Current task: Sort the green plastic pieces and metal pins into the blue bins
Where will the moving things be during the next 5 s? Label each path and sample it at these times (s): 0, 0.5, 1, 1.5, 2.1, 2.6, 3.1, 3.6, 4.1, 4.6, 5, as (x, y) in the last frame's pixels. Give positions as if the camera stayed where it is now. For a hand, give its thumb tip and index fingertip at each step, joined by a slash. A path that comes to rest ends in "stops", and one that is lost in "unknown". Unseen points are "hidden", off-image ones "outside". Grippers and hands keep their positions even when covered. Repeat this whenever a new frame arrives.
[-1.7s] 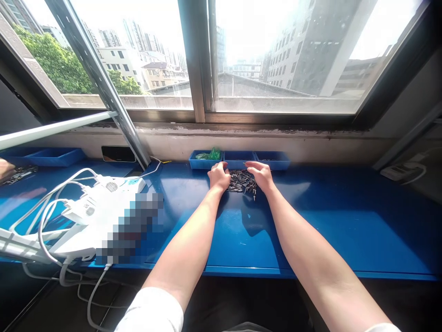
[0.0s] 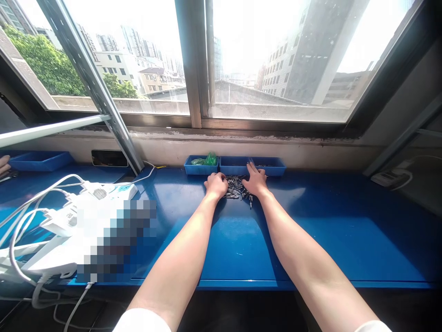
small metal pin: hidden hidden hidden (237, 183) (236, 176) (236, 175) (243, 168) (250, 161) hidden hidden hidden
left hand: (224, 180)/(225, 178) (224, 179)/(225, 177) (226, 180)/(225, 175) (226, 181)/(225, 177) (236, 179)/(239, 178) (233, 177)/(235, 178) (225, 178)/(220, 169) (224, 180)/(222, 174) (229, 181)/(229, 176) (231, 182)/(228, 175) (231, 182)/(231, 179)
right hand: (244, 180)/(247, 164) (246, 178)/(249, 161) (241, 181)/(238, 179) (237, 182)/(237, 183) (237, 173)/(240, 185) (238, 172)/(235, 175) unknown

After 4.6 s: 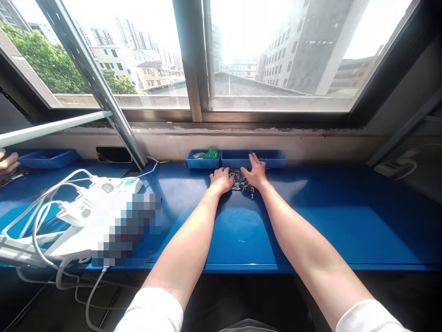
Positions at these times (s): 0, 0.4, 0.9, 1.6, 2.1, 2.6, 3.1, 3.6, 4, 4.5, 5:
small metal pin: hidden hidden hidden (238, 170) (239, 169) (240, 168) (257, 157) hidden hidden hidden hidden
left hand: (233, 175)/(230, 169) (233, 175)/(233, 172) (234, 175)/(236, 175) (237, 173)/(239, 171) (233, 170)/(237, 173) (233, 170)/(236, 174) (228, 170)/(229, 168) (228, 171)/(229, 169) (230, 173)/(229, 169) (234, 175)/(236, 174) (235, 175)/(236, 172)
right hand: (243, 168)/(249, 154) (244, 171)/(241, 167) (239, 174)/(238, 168) (240, 169)/(242, 174) (240, 166)/(240, 170) (242, 166)/(239, 170) (260, 163)/(259, 157) (260, 166)/(268, 150) (257, 166)/(257, 159) (240, 173)/(239, 172) (244, 171)/(242, 173)

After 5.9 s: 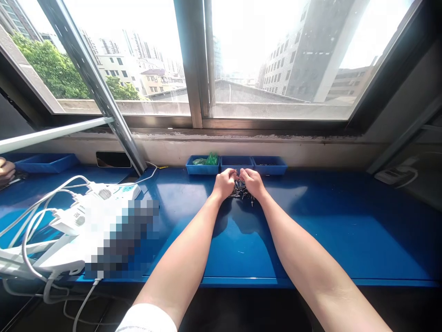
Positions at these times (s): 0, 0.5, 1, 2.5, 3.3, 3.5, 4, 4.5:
left hand: (235, 174)/(238, 173) (237, 169)/(234, 171) (238, 170)/(235, 173) (228, 179)/(227, 177) (236, 181)/(232, 175) (237, 179)/(238, 173) (237, 177)/(239, 170) (235, 167)/(233, 171)
right hand: (240, 170)/(241, 180) (236, 174)/(234, 172) (244, 172)/(238, 174) (258, 172)/(256, 168) (245, 174)/(243, 178) (241, 172)/(241, 181) (241, 168)/(239, 179) (234, 173)/(233, 177)

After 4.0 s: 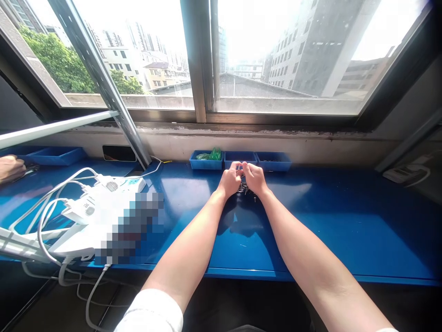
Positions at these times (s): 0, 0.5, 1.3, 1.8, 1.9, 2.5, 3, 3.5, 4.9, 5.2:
small metal pin: (242, 166) (237, 166) (239, 169) (261, 155) hidden hidden hidden hidden hidden hidden
left hand: (240, 172)/(242, 165) (239, 162)/(236, 166) (234, 164)/(235, 166) (228, 166)/(228, 162) (228, 167)/(228, 162) (238, 176)/(237, 172) (243, 179)/(239, 171) (236, 171)/(240, 172) (232, 174)/(235, 172) (239, 178)/(240, 175)
right hand: (244, 163)/(242, 175) (237, 168)/(236, 172) (243, 169)/(240, 169) (261, 166)/(262, 158) (259, 168)/(263, 156) (248, 173)/(249, 170) (247, 171)/(245, 173) (242, 167)/(241, 171) (251, 168)/(249, 168) (243, 177)/(242, 175)

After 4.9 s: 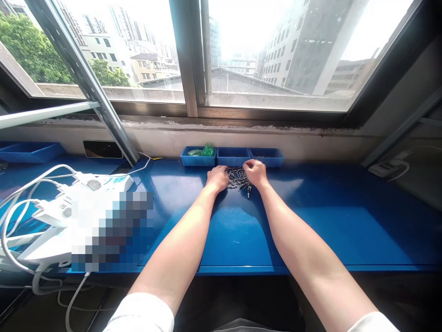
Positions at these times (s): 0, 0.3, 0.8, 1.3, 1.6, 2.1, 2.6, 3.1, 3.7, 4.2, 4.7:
small metal pin: hidden hidden hidden (234, 171) (233, 166) (235, 165) (240, 162) hidden hidden hidden hidden
right hand: (245, 164)/(242, 165) (237, 173)/(236, 171) (236, 174)/(235, 177) (236, 170)/(235, 174) (236, 166)/(234, 169) (236, 160)/(240, 173) (243, 156)/(238, 166) (246, 163)/(252, 153) (237, 173)/(236, 171) (234, 171)/(233, 171) (238, 169)/(236, 171)

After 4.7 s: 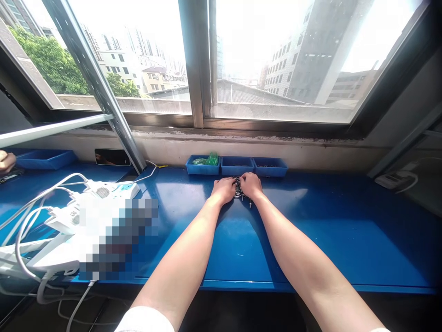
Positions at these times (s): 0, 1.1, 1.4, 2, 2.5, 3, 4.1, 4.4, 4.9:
small metal pin: (240, 179) (241, 177) (238, 176) (240, 176) (240, 177) (255, 166) hidden hidden hidden
left hand: (235, 183)/(239, 182) (236, 178)/(239, 178) (232, 177)/(236, 179) (234, 177)/(238, 180) (233, 178)/(237, 181) (228, 174)/(230, 173) (238, 184)/(237, 183) (237, 184)/(237, 184) (237, 181)/(237, 175)
right hand: (241, 177)/(240, 180) (243, 172)/(245, 184) (241, 172)/(242, 181) (245, 170)/(242, 178) (245, 172)/(241, 179) (257, 167)/(254, 170) (240, 183)/(237, 182) (241, 183)/(237, 182) (240, 177)/(236, 173)

